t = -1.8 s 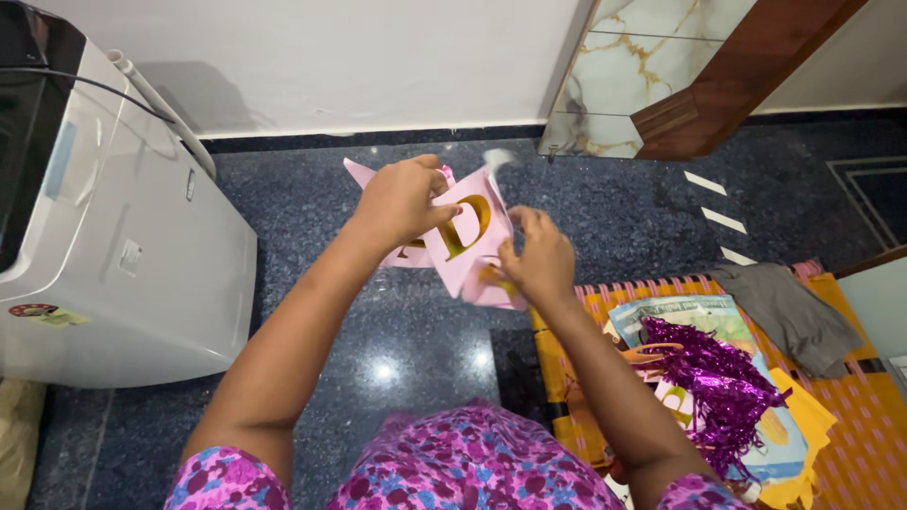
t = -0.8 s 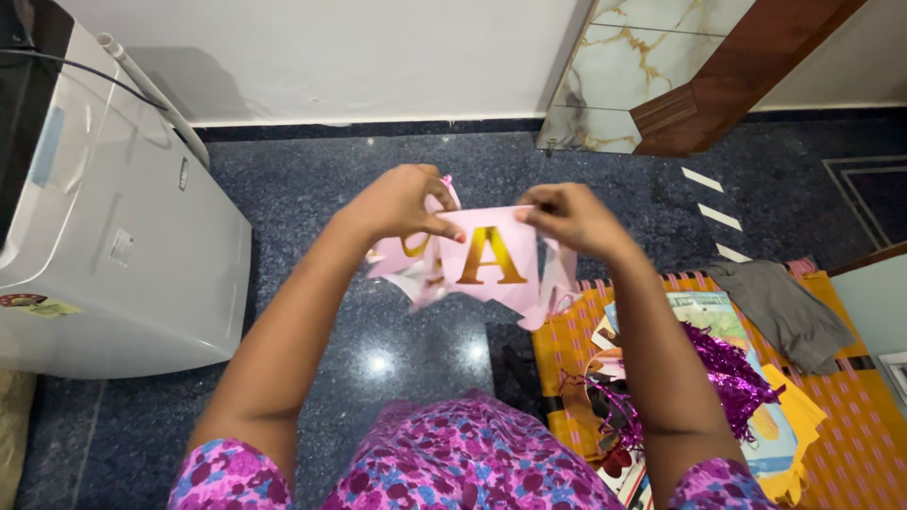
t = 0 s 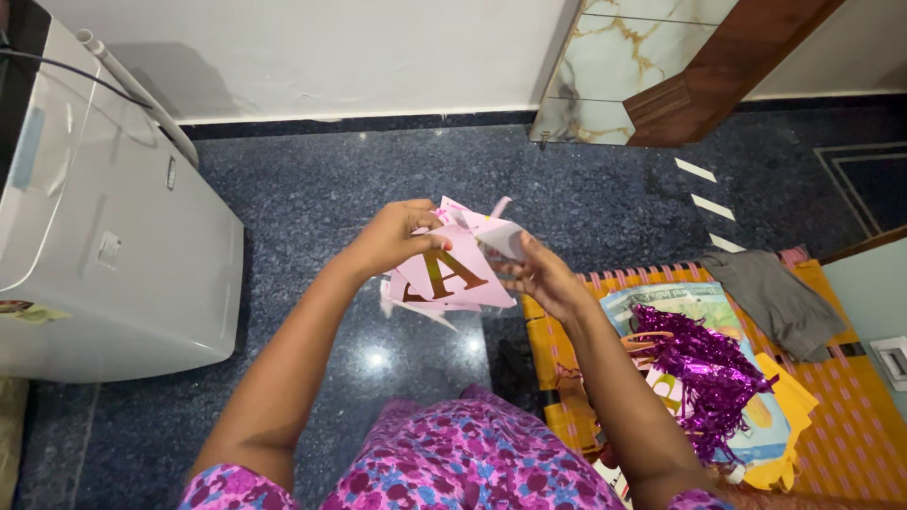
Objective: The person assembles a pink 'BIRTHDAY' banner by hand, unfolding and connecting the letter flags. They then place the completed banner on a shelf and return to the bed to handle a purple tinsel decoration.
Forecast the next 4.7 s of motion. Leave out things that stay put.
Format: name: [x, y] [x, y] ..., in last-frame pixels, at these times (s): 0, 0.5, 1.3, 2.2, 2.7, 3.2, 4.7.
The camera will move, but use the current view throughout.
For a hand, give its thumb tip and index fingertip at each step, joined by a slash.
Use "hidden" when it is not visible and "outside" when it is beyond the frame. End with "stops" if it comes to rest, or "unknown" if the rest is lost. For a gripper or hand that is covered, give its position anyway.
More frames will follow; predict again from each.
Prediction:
pink BIRTHDAY banner: [451, 266] [464, 269] [477, 267] [490, 269] [490, 264] [480, 265] [461, 280]
left hand: [444, 246]/[442, 238] [451, 264]/[448, 257] [466, 267]/[467, 253] [468, 290]/[461, 280] [472, 267]/[463, 257] [457, 267]/[437, 258] [455, 285]/[453, 261]
right hand: [524, 237]/[499, 238] [513, 254]/[539, 203] [541, 230]/[527, 230] [574, 224]/[549, 226] [585, 231]/[568, 220] [565, 240]/[561, 246] [513, 255]/[528, 215]

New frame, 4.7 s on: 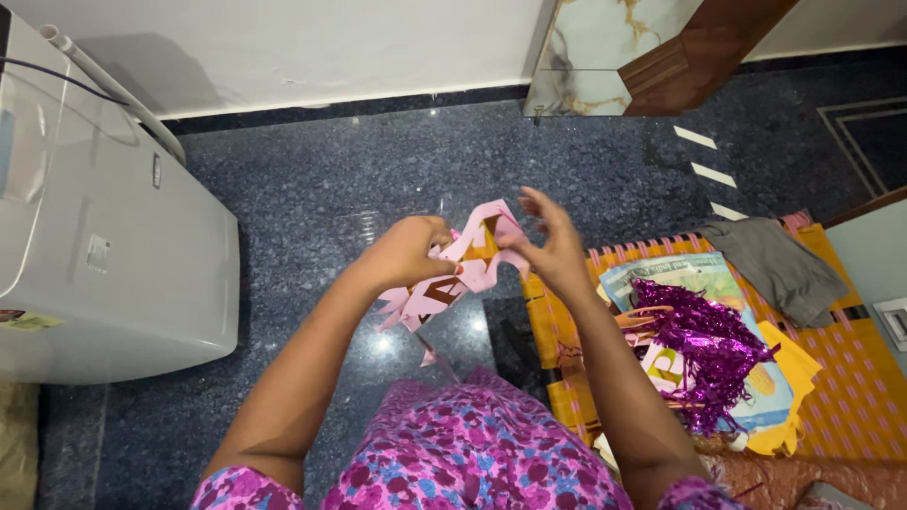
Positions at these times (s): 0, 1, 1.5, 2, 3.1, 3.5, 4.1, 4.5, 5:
pink BIRTHDAY banner: [461, 269] [465, 171] [467, 170] [450, 178] [317, 242] [348, 280] [364, 257] [356, 250] [372, 246]
left hand: [454, 275]/[451, 250] [133, 125]/[117, 105] [105, 128]/[85, 111] [79, 120]/[59, 107] [214, 207]/[205, 174] [179, 262]/[179, 245] [222, 234]/[170, 180] [263, 229]/[248, 206] [260, 223]/[269, 220]
right hand: [512, 241]/[525, 199] [795, 191]/[813, 179] [783, 182]/[806, 172] [733, 188]/[743, 186] [379, 241]/[370, 232] [403, 231]/[413, 236] [423, 207]/[428, 219] [416, 216]/[416, 227] [433, 200]/[428, 193]

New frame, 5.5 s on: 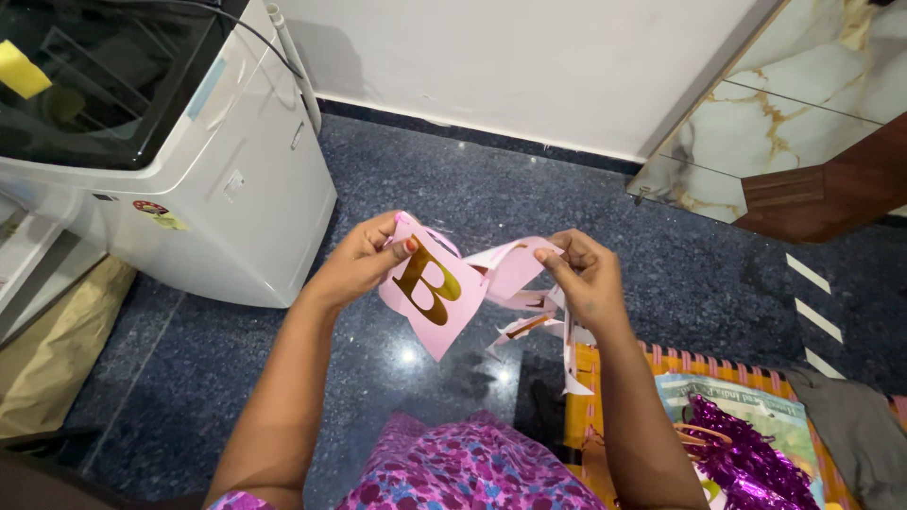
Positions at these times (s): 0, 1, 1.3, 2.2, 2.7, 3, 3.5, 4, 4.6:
pink BIRTHDAY banner: [475, 283] [472, 294] [464, 286] [423, 286] [485, 290] [488, 295] [504, 277] [482, 299] [451, 289]
left hand: [414, 241]/[420, 240] [434, 265]/[457, 253] [448, 250]/[456, 227] [364, 217]/[367, 211] [409, 229]/[412, 209] [434, 237]/[433, 221] [425, 251]/[432, 214] [471, 272]/[470, 224] [428, 250]/[438, 210]
right hand: [541, 255]/[542, 254] [501, 270]/[508, 271] [521, 255]/[509, 245] [508, 310]/[492, 302] [539, 302]/[552, 299] [538, 283]/[551, 280] [541, 254]/[554, 254] [486, 260]/[487, 256] [481, 299]/[484, 259]

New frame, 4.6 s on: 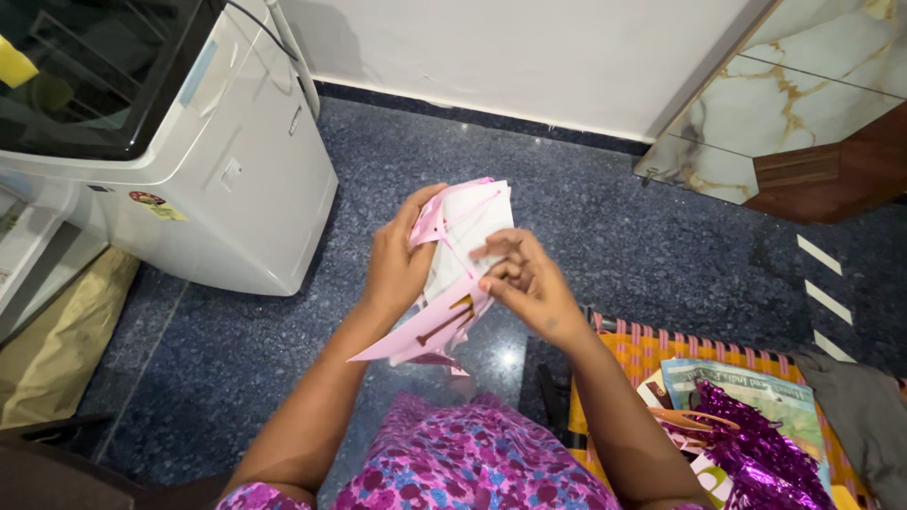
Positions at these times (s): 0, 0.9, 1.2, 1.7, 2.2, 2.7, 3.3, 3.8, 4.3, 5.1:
pink BIRTHDAY banner: [453, 272] [496, 237] [482, 224] [487, 282] [479, 293] [475, 261] [465, 236] [455, 217] [453, 217] [496, 281]
left hand: [429, 233]/[439, 191] [418, 225]/[410, 169] [463, 245]/[443, 188] [471, 257]/[467, 202] [469, 259]/[453, 208] [425, 224]/[430, 205] [410, 213]/[422, 196] [392, 209]/[400, 189] [406, 205]/[381, 161] [478, 243]/[474, 217]
right hand: [484, 282]/[487, 241] [536, 249]/[549, 244] [489, 251]/[509, 250] [477, 241]/[469, 244] [485, 228]/[463, 230] [502, 270]/[501, 245] [526, 262]/[537, 214] [456, 315]/[468, 265] [492, 290]/[488, 260] [522, 216]/[527, 210]

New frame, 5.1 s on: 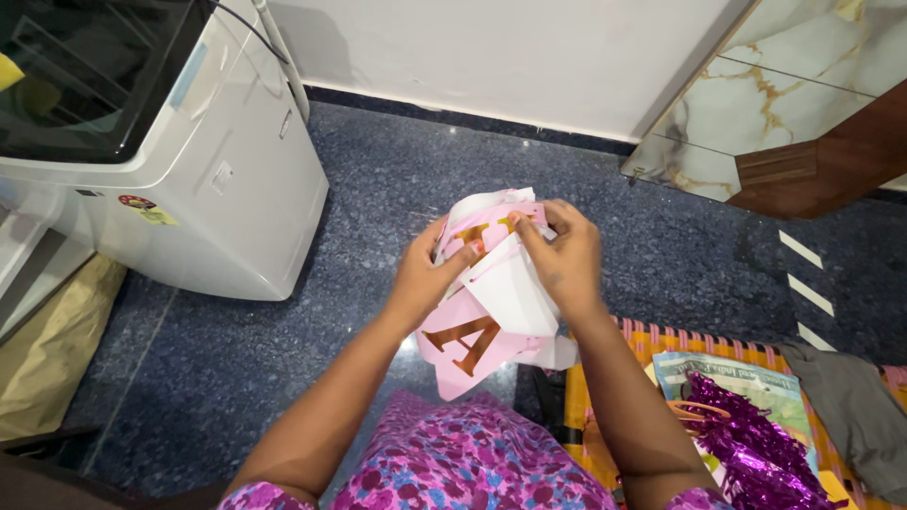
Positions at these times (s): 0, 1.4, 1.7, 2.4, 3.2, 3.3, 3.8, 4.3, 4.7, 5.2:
pink BIRTHDAY banner: [489, 283] [483, 247] [490, 238] [462, 241] [474, 280] [470, 281] [475, 271] [489, 234] [491, 263] [473, 264]
left hand: [471, 245]/[467, 219] [438, 213]/[443, 201] [432, 212]/[434, 201] [420, 217]/[431, 210] [442, 247]/[455, 244] [440, 248]/[454, 246] [427, 232]/[438, 209] [465, 245]/[461, 195] [467, 243]/[472, 208] [445, 230]/[462, 222]
right hand: [515, 219]/[519, 213] [552, 254]/[562, 245] [550, 268]/[550, 260] [601, 250]/[541, 256] [541, 260]/[531, 195] [541, 277]/[511, 226] [534, 275]/[537, 270] [505, 252]/[522, 252] [476, 261]/[482, 232] [467, 292]/[473, 229]

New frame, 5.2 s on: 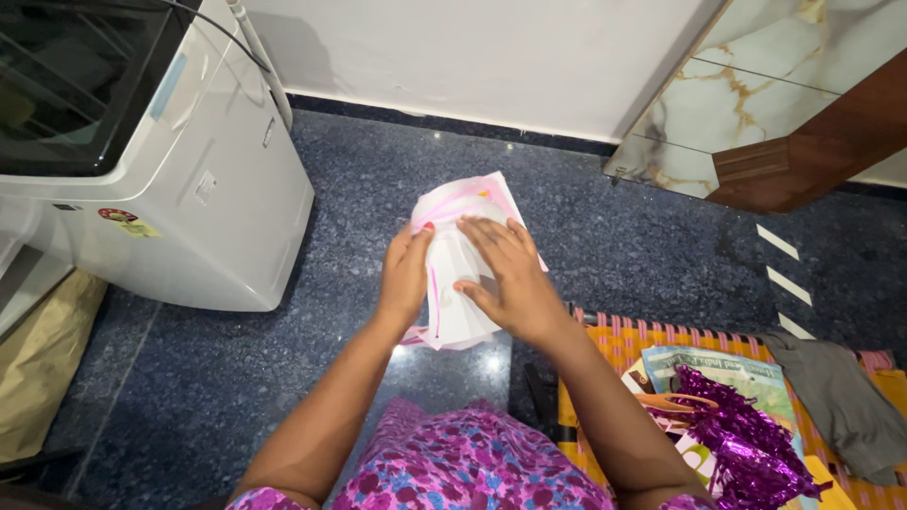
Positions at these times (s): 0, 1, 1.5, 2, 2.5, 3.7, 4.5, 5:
pink BIRTHDAY banner: [461, 262] [477, 257] [481, 245] [446, 216] [446, 211] [446, 229] [443, 221] [447, 214]
left hand: [430, 230]/[447, 221] [420, 224]/[438, 207] [461, 242]/[458, 215] [413, 216]/[415, 200] [414, 219]/[408, 201] [416, 225]/[426, 218] [406, 223]/[416, 215] [424, 220]/[417, 197]
right hand: [455, 290]/[459, 227] [510, 240]/[494, 236] [511, 218]/[502, 211] [506, 269]/[504, 237] [466, 275]/[489, 262] [470, 288]/[465, 266] [468, 297]/[464, 290] [521, 257]/[526, 238]

